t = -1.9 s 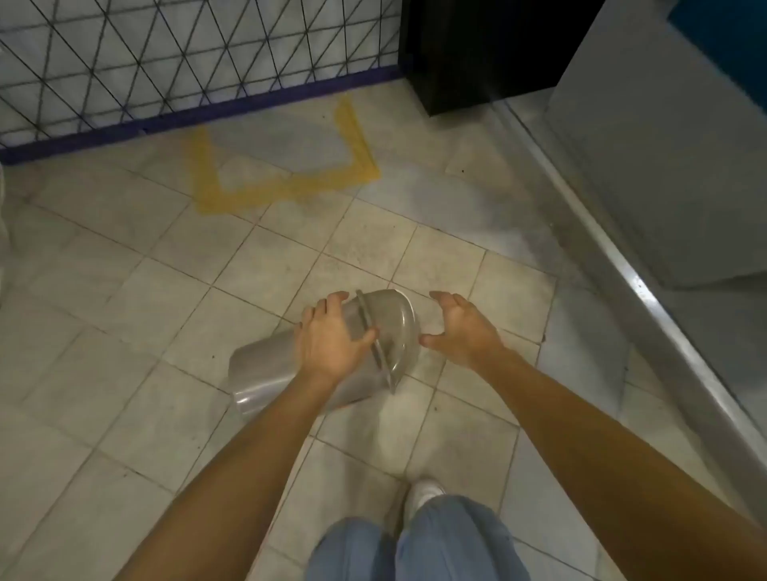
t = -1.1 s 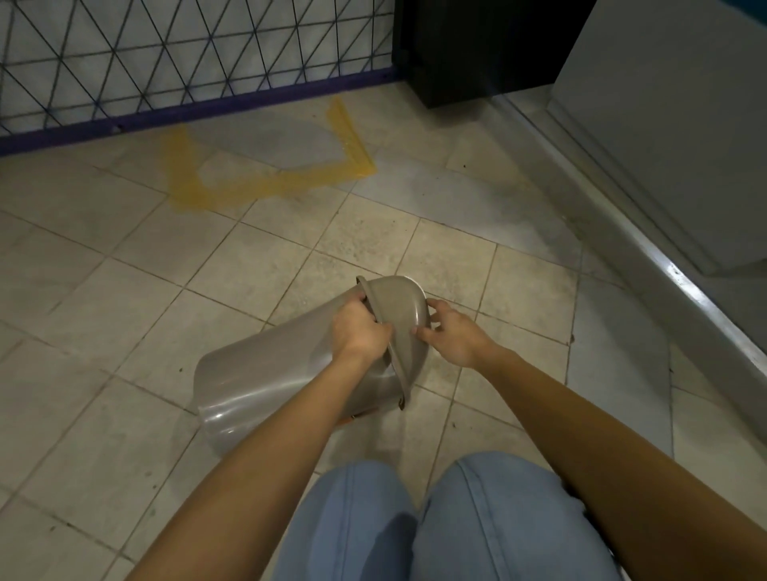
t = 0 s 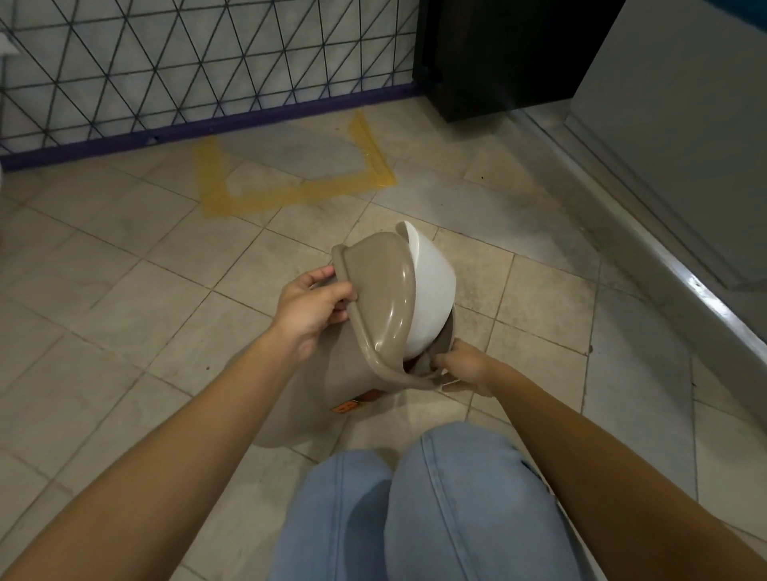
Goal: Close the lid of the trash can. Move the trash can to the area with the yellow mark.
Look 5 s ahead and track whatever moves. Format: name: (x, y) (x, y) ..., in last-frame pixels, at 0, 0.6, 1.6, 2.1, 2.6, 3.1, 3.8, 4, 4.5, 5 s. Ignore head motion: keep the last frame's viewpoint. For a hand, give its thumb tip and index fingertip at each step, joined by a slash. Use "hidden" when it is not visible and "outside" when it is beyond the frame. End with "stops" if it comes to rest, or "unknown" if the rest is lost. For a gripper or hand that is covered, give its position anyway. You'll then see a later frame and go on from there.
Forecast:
beige trash can with white swing lid: (357, 335) (359, 319) (363, 299) (361, 300) (345, 283) (332, 248) (332, 208) (332, 200) (314, 185) (297, 163)
left hand: (355, 293)/(340, 268) (331, 282)/(319, 256) (287, 314)/(280, 280) (288, 304)/(272, 278) (335, 333)/(261, 258) (320, 292)/(252, 225) (317, 252)/(275, 206) (318, 246)/(276, 201) (299, 226)/(260, 182) (283, 203)/(248, 159)
right hand: (430, 363)/(434, 354) (438, 340)/(435, 323) (416, 324)/(438, 279) (405, 354)/(431, 252) (386, 331)/(414, 235) (369, 290)/(393, 203) (370, 247)/(387, 183) (370, 239)/(388, 177) (352, 222)/(369, 164) (338, 199)/(354, 148)

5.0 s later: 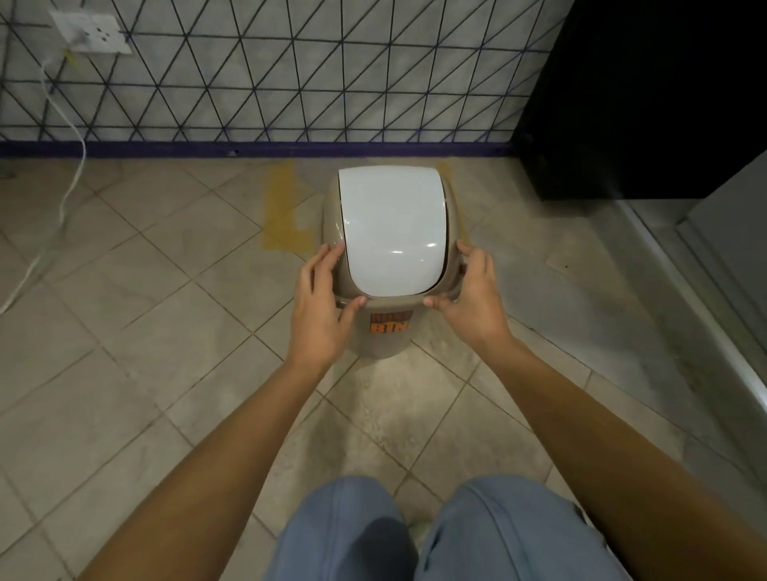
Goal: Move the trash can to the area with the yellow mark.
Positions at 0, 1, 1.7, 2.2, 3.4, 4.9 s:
beige trash can with white swing lid: (391, 260) (387, 198) (379, 175) (377, 167) (372, 134) (369, 83)
left hand: (362, 294)/(336, 241) (352, 237)/(335, 182) (353, 209)/(334, 155) (343, 194)/(314, 176) (343, 157)/(314, 139) (346, 105)/(326, 66)
right hand: (422, 299)/(455, 245) (413, 239)/(442, 187) (407, 215)/(433, 167) (399, 203)/(431, 168) (393, 164)/(420, 133) (389, 106)/(412, 69)

